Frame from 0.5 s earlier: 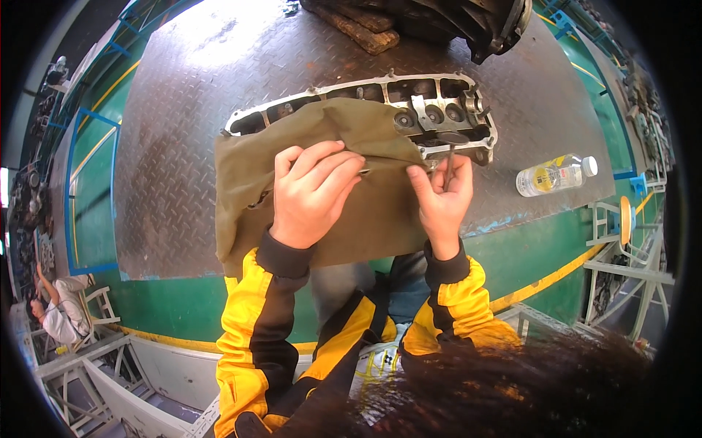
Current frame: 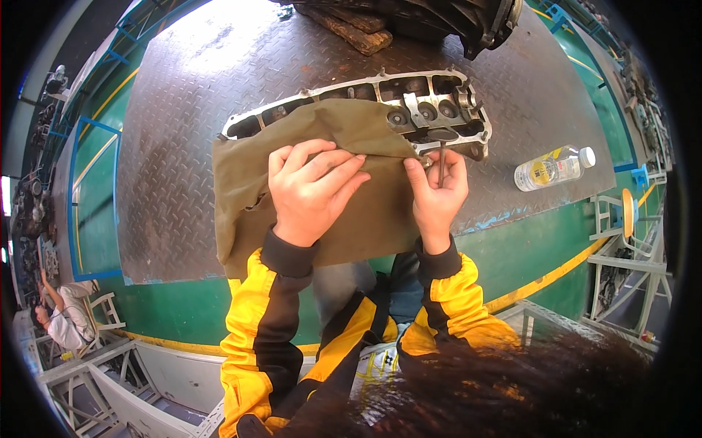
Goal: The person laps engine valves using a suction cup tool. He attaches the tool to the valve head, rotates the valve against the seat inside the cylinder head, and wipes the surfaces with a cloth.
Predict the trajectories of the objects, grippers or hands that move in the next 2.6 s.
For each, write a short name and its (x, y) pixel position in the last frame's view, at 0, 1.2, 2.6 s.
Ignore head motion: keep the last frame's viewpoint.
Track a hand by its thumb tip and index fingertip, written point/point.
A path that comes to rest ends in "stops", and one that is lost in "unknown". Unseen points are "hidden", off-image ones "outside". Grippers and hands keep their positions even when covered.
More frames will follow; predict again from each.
metal engine valve: (442, 155) (395, 189) (379, 186)
right hand: (408, 158)/(426, 157) (405, 206)/(393, 213) (382, 206)/(374, 210)

